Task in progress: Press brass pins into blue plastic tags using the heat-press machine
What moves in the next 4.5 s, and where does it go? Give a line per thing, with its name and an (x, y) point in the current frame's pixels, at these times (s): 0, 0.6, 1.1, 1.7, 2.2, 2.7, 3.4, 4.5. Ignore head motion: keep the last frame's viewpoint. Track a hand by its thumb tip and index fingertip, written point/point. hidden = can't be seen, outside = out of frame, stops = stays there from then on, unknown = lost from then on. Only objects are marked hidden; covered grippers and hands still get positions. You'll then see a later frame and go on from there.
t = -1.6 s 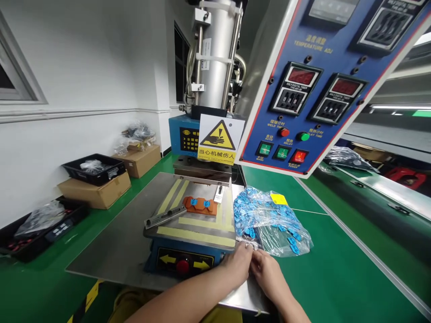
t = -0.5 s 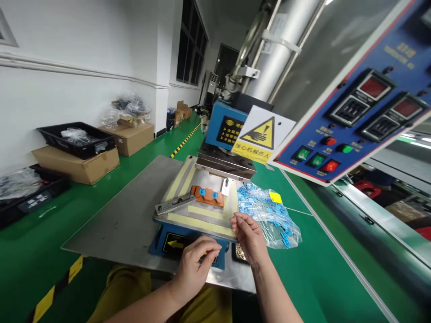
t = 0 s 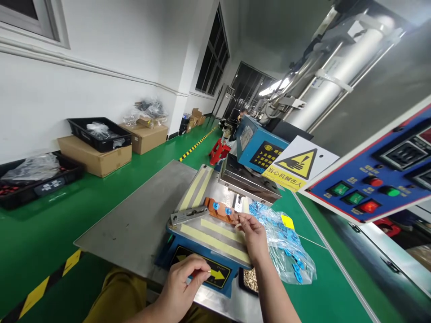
small brass pin: (209, 272) (199, 244) (211, 212) hidden hidden hidden hidden hidden
small brass pin: (236, 225) (229, 209) (232, 209) hidden hidden hidden hidden hidden
left hand: (205, 270)/(208, 274) (193, 244)/(200, 245) (207, 214)/(211, 219) (217, 201)/(219, 206) (213, 201)/(218, 206) (236, 237)/(239, 239) (252, 271)/(254, 278) (239, 261)/(233, 255)
right hand: (241, 217)/(237, 215) (232, 211)/(226, 209) (236, 215)/(228, 207) (236, 218)/(227, 209) (236, 218)/(227, 212) (259, 231)/(251, 222) (257, 278)/(254, 281) (254, 277)/(250, 280)

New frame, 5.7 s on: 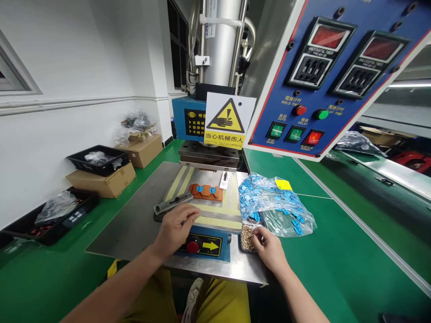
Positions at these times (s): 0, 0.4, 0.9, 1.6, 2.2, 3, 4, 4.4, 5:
small brass pin: (199, 212) (199, 186) hidden hidden hidden hidden hidden hidden hidden
small brass pin: hidden (256, 230) (256, 229) (262, 226) (232, 199) (209, 186) hidden hidden hidden
left hand: (196, 213)/(200, 213) (196, 188)/(200, 190) (198, 188)/(202, 191) (198, 190)/(202, 189) (148, 207)/(151, 206) (152, 209)/(158, 208) (152, 209)/(157, 209) (148, 215)/(153, 212) (154, 232)/(158, 225)
right hand: (254, 235)/(254, 239) (257, 233)/(256, 235) (258, 232)/(257, 234) (264, 227)/(261, 226) (232, 200)/(234, 198) (213, 186)/(207, 188) (218, 192)/(209, 187) (245, 226)/(249, 214) (235, 252)/(235, 238)

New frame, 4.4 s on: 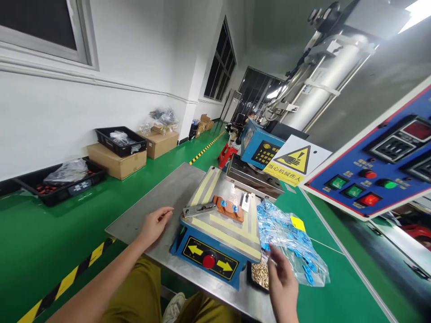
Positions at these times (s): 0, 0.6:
left hand: (172, 214)/(174, 213) (177, 234)/(179, 227)
right hand: (266, 258)/(268, 246) (250, 282)/(249, 266)

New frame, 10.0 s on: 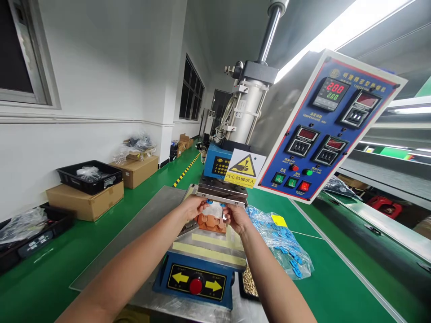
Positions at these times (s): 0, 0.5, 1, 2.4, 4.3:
right hand: (223, 205)/(225, 207) (223, 205)/(225, 207) (223, 205)/(225, 207) outside (266, 269)/(266, 262)

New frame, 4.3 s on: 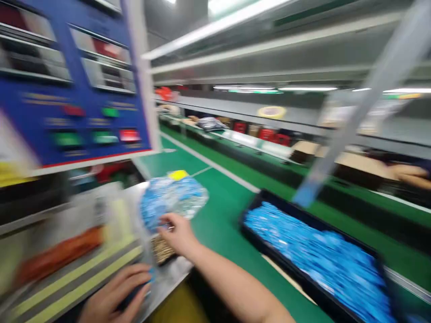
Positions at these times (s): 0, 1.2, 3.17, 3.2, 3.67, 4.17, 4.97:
blue plastic tag: (164, 224) (66, 241) stops
right hand: (156, 231)/(155, 226) (68, 240)/(57, 240) (165, 237)/(161, 238) (167, 239)/(163, 240) (165, 242)/(165, 247) (166, 242)/(165, 247) (143, 259)/(148, 263)

